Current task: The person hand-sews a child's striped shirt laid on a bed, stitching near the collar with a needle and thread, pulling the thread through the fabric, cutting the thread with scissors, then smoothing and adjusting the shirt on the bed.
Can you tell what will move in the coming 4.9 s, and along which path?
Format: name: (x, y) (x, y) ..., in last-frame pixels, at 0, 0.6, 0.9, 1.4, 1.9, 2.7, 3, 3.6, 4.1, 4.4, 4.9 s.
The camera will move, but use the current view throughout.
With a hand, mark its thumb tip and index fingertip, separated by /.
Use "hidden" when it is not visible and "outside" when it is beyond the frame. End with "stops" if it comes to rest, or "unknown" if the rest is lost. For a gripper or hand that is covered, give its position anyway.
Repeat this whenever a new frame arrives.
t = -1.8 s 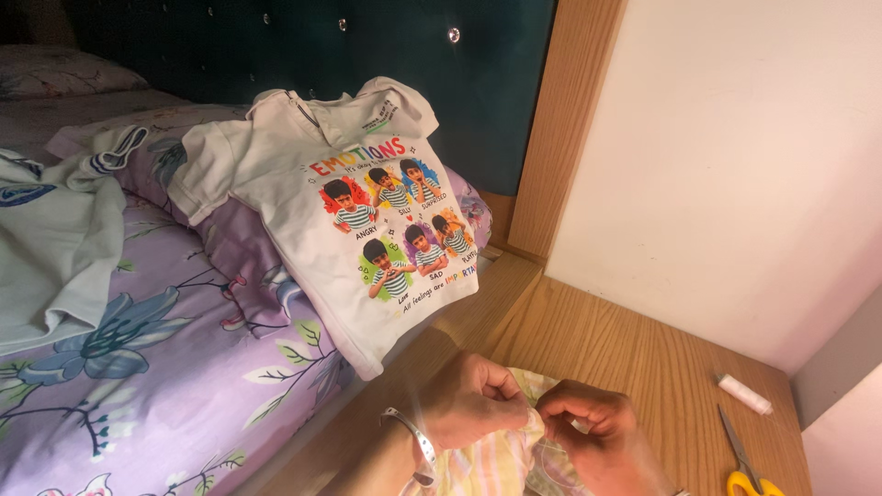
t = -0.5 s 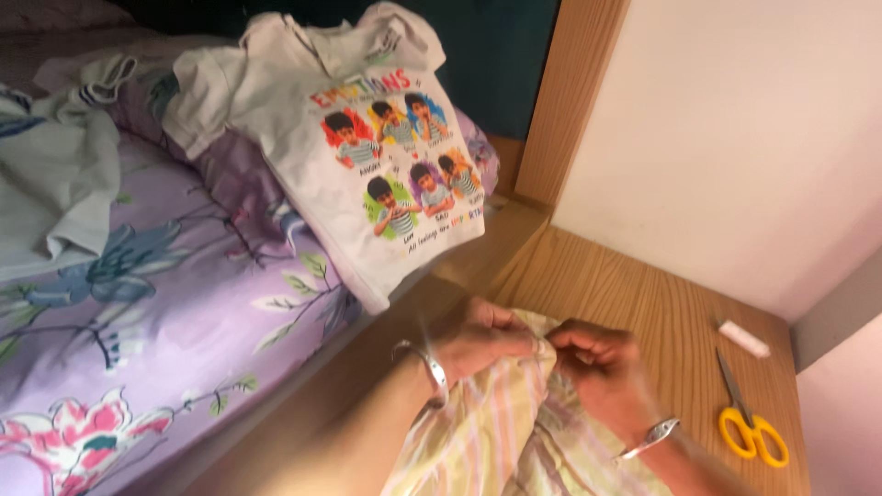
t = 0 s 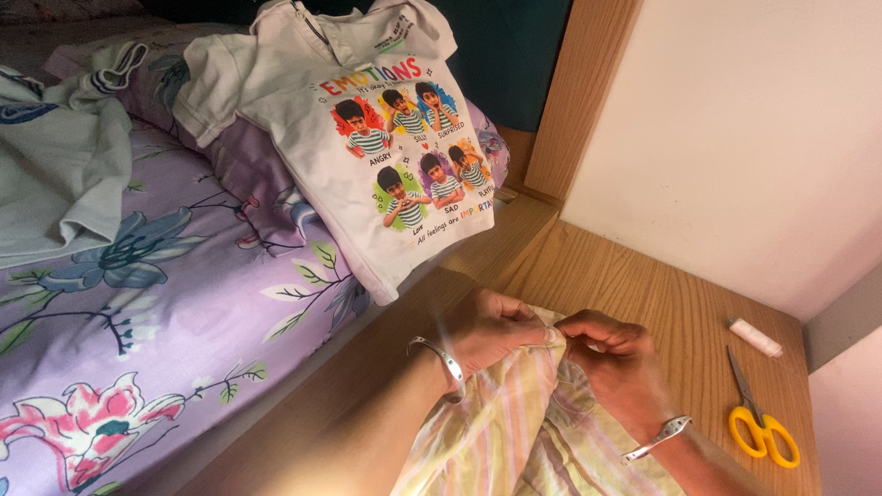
yellow and pink striped child's shirt: (531, 420) (531, 409) (532, 404) (537, 374) (537, 350) (542, 347) (544, 346) (543, 348) (536, 371) (546, 386) (550, 362)
sewing needle with white thread: (554, 328) (562, 325) (564, 326) (560, 337) (556, 348) (561, 348) (561, 344) (561, 351) (565, 317) (577, 296) (881, 125)
left hand: (550, 335)/(545, 338) (549, 333)/(554, 334) (552, 333)/(553, 333) (545, 340)/(542, 341) (538, 345)/(530, 349) (544, 349)/(536, 355) (544, 344)/(546, 349) (538, 346)/(524, 348) (541, 340)/(534, 341) (553, 326)/(549, 320) (500, 351)/(511, 326)
right hand: (566, 347)/(556, 337) (579, 341)/(563, 333) (582, 347)/(571, 336) (573, 353)/(562, 344) (567, 353)/(563, 351) (567, 357)/(572, 356) (569, 350)/(574, 353) (574, 346)/(576, 347) (574, 330)/(569, 318) (602, 314)/(588, 301) outside

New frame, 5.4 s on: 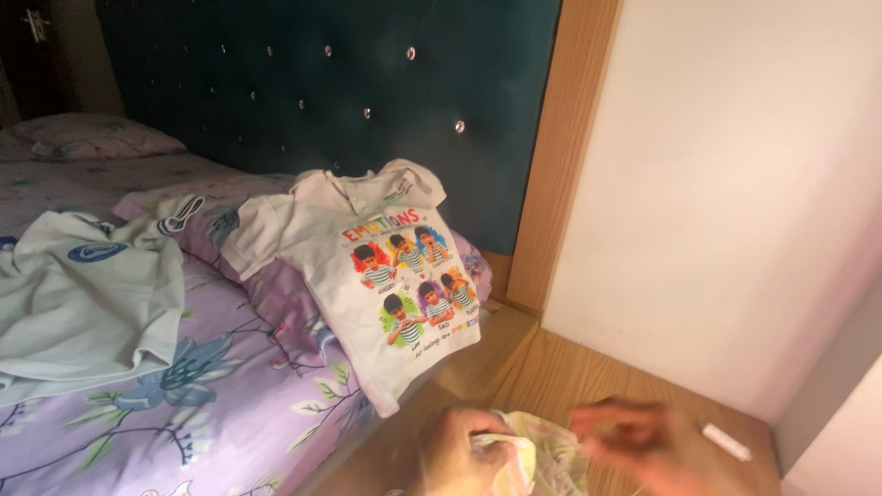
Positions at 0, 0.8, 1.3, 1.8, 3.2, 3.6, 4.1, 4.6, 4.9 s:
yellow and pink striped child's shirt: (535, 457) outside (540, 475) (540, 462) stops
sewing needle with white thread: (572, 416) (527, 431) (553, 421) (543, 433) (536, 437) (530, 432) (536, 439) (543, 437) (544, 444)
left hand: (507, 450)/(503, 440) (524, 400)/(527, 434) (509, 429)/(517, 438) (526, 445)/(527, 449) (534, 450)/(532, 463) (523, 431)/(529, 445) (524, 434)/(532, 449) (527, 426)/(532, 443) (531, 437)/(531, 449)
right hand: (591, 445)/(577, 423) (534, 446)/(544, 440) (577, 433)/(564, 425) (567, 442)/(556, 433) (553, 446)/(547, 438) (543, 446)/(536, 432) (555, 445)/(549, 440) (567, 445)/(553, 437) (568, 448)/(555, 445)

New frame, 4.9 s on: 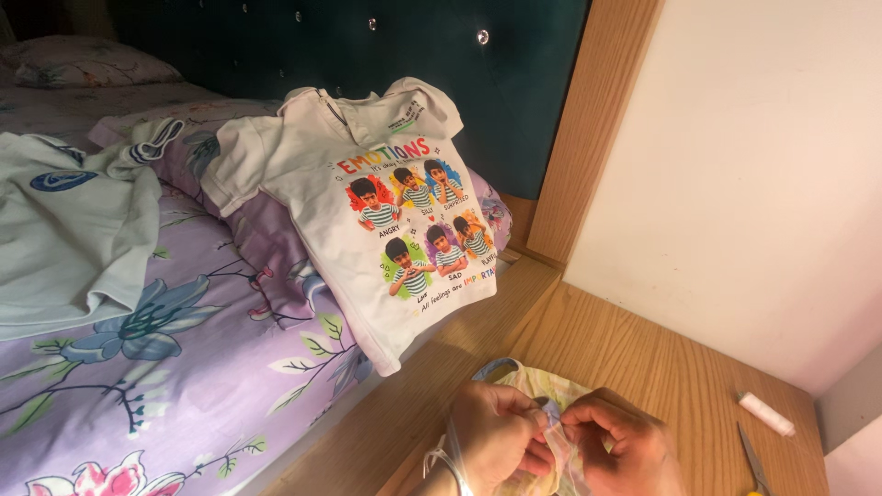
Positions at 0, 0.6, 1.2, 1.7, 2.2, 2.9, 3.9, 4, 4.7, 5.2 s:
yellow and pink striped child's shirt: (558, 446) (560, 445) (557, 442) (551, 477) outside outside (544, 474) (543, 476) (556, 486) (560, 465)
sewing needle with white thread: (560, 420) (563, 421) (565, 422) (564, 422) (554, 420) (538, 391) (564, 439) (560, 438) (553, 371) (647, 280)
left hand: (545, 413)/(545, 426) (544, 419)/(547, 429) (540, 408)/(542, 418) (548, 410)/(550, 424) (543, 400)/(545, 408) (541, 407)/(532, 409) (529, 411)/(525, 423) (527, 411)/(525, 423) (536, 419)/(532, 429) (531, 420)/(530, 428)
right hand: (587, 425)/(573, 422) (587, 429)/(582, 424) (585, 428)/(580, 426) (578, 428)/(574, 425) (563, 430)/(563, 433) (560, 387)/(546, 389) (587, 451)/(576, 437) (585, 452)/(576, 443) (565, 394)/(550, 381) (672, 295)/(660, 285)

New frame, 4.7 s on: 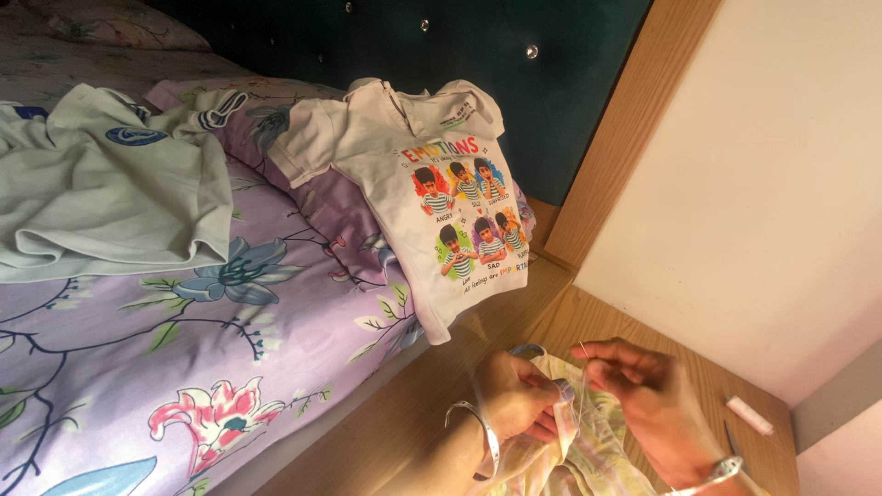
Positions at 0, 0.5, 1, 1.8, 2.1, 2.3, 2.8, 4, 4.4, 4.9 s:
yellow and pink striped child's shirt: (576, 444) (576, 430) (573, 428) (578, 427) (570, 428) stops
sewing needle with white thread: (582, 349) (681, 277) (842, 272) (607, 384) (571, 396) (568, 395) (566, 398) (571, 413) (572, 416) (576, 422)
left hand: (563, 388)/(557, 397) (553, 391)/(550, 399) (545, 394)/(542, 403) (547, 395)/(546, 401) (550, 396)/(546, 401) (556, 398)/(549, 404) (563, 399)/(552, 406) (552, 409)/(554, 415) (557, 410)/(560, 417) (560, 417)/(564, 423)
right hand: (592, 368)/(577, 357) (701, 290)/(690, 282) (863, 282)/(839, 284) (635, 394)/(621, 386) (604, 408)/(585, 394) (599, 409)/(578, 393) (592, 412)/(572, 397) (594, 423)/(583, 416) stops

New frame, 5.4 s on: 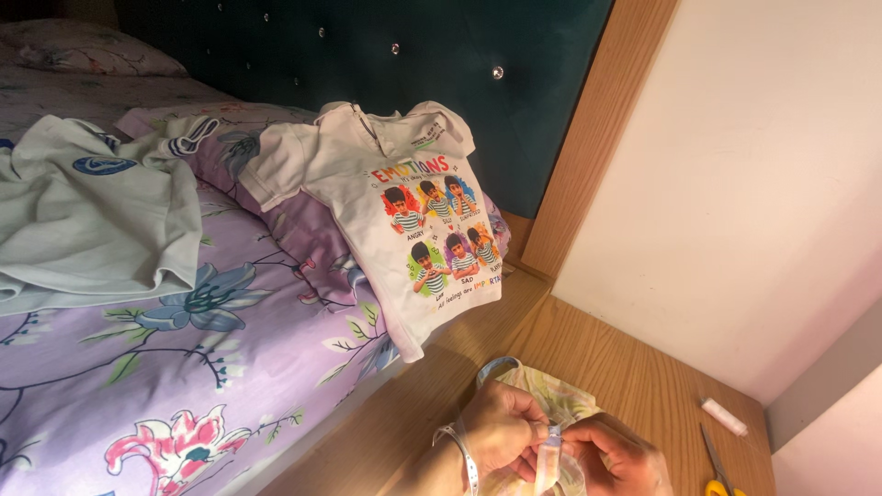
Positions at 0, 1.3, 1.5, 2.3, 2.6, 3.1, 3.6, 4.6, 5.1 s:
yellow and pink striped child's shirt: (554, 441) (553, 450) (550, 462) (543, 472) (535, 465) (551, 444) (538, 442) stops
sewing needle with white thread: (560, 434) (564, 416) (552, 401) (538, 395) (537, 394) (585, 371) (552, 439) (540, 431) (540, 422)
left hand: (548, 426)/(548, 433) (547, 411)/(551, 420) (539, 397)/(543, 406) (538, 406)/(545, 405) (544, 409)/(543, 407) (527, 414)/(527, 413) (524, 411)/(529, 412) (532, 411)/(535, 414) (532, 409)/(535, 411)
right hand: (576, 442)/(570, 435) (581, 421)/(577, 420) (562, 407)/(559, 396) (549, 405)/(549, 399) (552, 400)/(548, 397) (598, 375)/(594, 371) (555, 445)/(563, 440) (547, 440)/(548, 436) (545, 432)/(547, 427)

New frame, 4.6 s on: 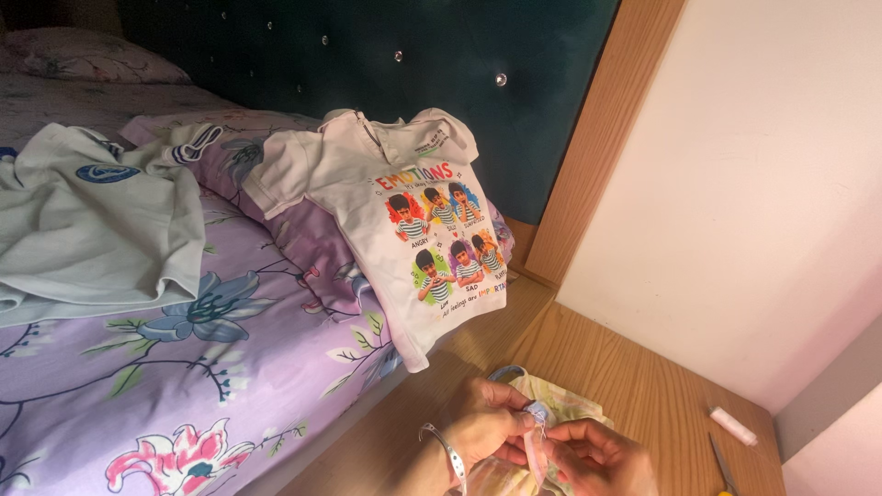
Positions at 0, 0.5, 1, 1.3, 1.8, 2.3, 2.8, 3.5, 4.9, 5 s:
yellow and pink striped child's shirt: (537, 448) (538, 449) (538, 448) (540, 450) (564, 446) (558, 436) (562, 429) (540, 481) (555, 494) (560, 493)
sewing needle with white thread: (543, 433) (543, 424) (549, 425) (563, 407) (603, 388) (738, 294) (756, 225) (537, 395) (552, 401) (551, 389)
left hand: (535, 413)/(538, 416) (535, 411)/(538, 413) (535, 413)/(539, 414) (542, 420)/(546, 422) (535, 424)/(540, 425) (525, 421)/(529, 423) (525, 427)/(526, 431) (526, 400)/(525, 400) (536, 408)/(522, 408) (534, 411)/(521, 415)
right hand: (550, 442)/(551, 438) (548, 434)/(550, 429) (557, 432)/(558, 428) (565, 421)/(570, 404) (627, 380)/(610, 379) (750, 282)/(732, 297) (788, 224)/(769, 224) (543, 411)/(542, 399) (560, 404)/(568, 404) (553, 391)/(567, 396)

